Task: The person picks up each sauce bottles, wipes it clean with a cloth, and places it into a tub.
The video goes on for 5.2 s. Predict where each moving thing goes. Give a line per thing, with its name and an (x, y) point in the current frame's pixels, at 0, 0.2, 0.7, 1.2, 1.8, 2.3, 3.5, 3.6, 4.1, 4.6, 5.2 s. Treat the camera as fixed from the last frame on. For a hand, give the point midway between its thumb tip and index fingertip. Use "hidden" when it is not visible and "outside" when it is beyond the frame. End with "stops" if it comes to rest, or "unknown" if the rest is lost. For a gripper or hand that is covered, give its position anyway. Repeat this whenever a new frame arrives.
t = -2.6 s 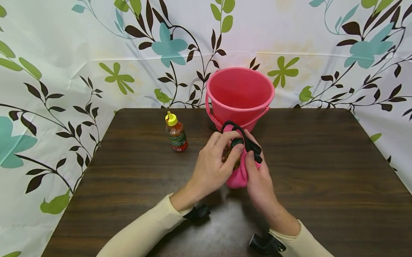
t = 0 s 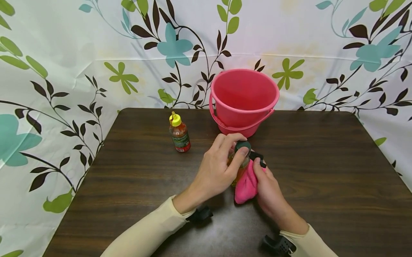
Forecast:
pink cloth with black trim: (248, 178) (248, 177) (257, 163) (264, 148) (266, 150) (268, 152) (253, 162) (253, 163) (250, 177) (251, 177) (257, 171)
right hand: (243, 157) (244, 151) (254, 137) (271, 121) (274, 123) (276, 124) (246, 152) (246, 152) (244, 163) (243, 166) (253, 156)

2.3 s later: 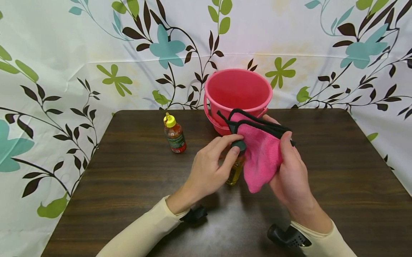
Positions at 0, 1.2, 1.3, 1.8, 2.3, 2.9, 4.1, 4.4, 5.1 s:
pink cloth with black trim: (260, 150) (247, 160) (247, 162) (245, 175) (246, 175) (251, 169) (265, 146) (264, 149) (252, 167)
right hand: (267, 123) (239, 151) (240, 151) (239, 162) (238, 165) (247, 155) (271, 124) (271, 126) (246, 144)

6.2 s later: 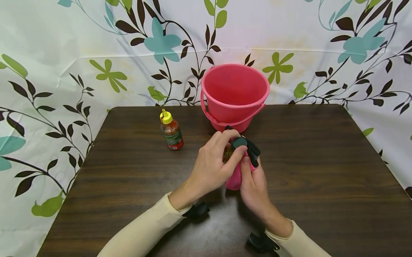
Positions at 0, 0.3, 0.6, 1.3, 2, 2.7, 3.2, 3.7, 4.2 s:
pink cloth with black trim: (241, 166) (241, 166) (240, 167) (240, 174) (240, 176) (244, 172) (250, 160) (257, 145) (259, 149)
right hand: (234, 150) (235, 151) (236, 153) (236, 161) (236, 164) (241, 148) (246, 137) (258, 125) (262, 126)

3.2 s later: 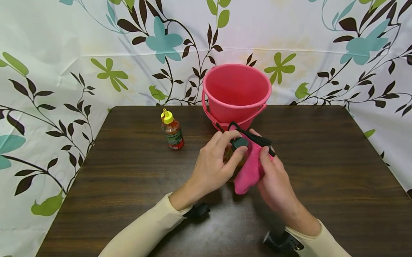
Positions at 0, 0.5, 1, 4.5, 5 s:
pink cloth with black trim: (252, 161) (259, 146) (261, 149) hidden (328, 181)
right hand: (248, 138) (260, 125) (264, 127) unknown

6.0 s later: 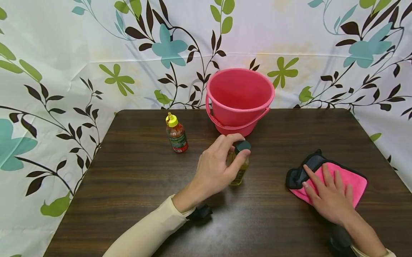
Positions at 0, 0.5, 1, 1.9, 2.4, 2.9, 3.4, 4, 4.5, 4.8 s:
right hand: (297, 173) (296, 174) (296, 174) (296, 160) (291, 138) (279, 119) (261, 103) (246, 107) stops

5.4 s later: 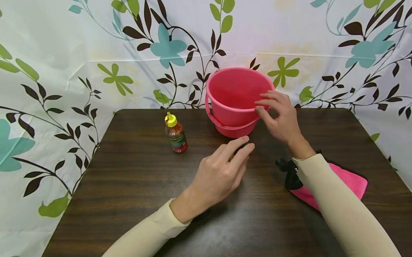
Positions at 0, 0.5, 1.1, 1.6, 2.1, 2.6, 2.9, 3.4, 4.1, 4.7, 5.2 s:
yellow oil bottle with dark green cap: hidden hidden (238, 171) (235, 170) (223, 163) (221, 162) (220, 160) (218, 150) (218, 133) (214, 102) hidden
left hand: (244, 152) (245, 152) (243, 159) (237, 156) (225, 148) (222, 145) (221, 142) (218, 129) (217, 104) (212, 55) unknown

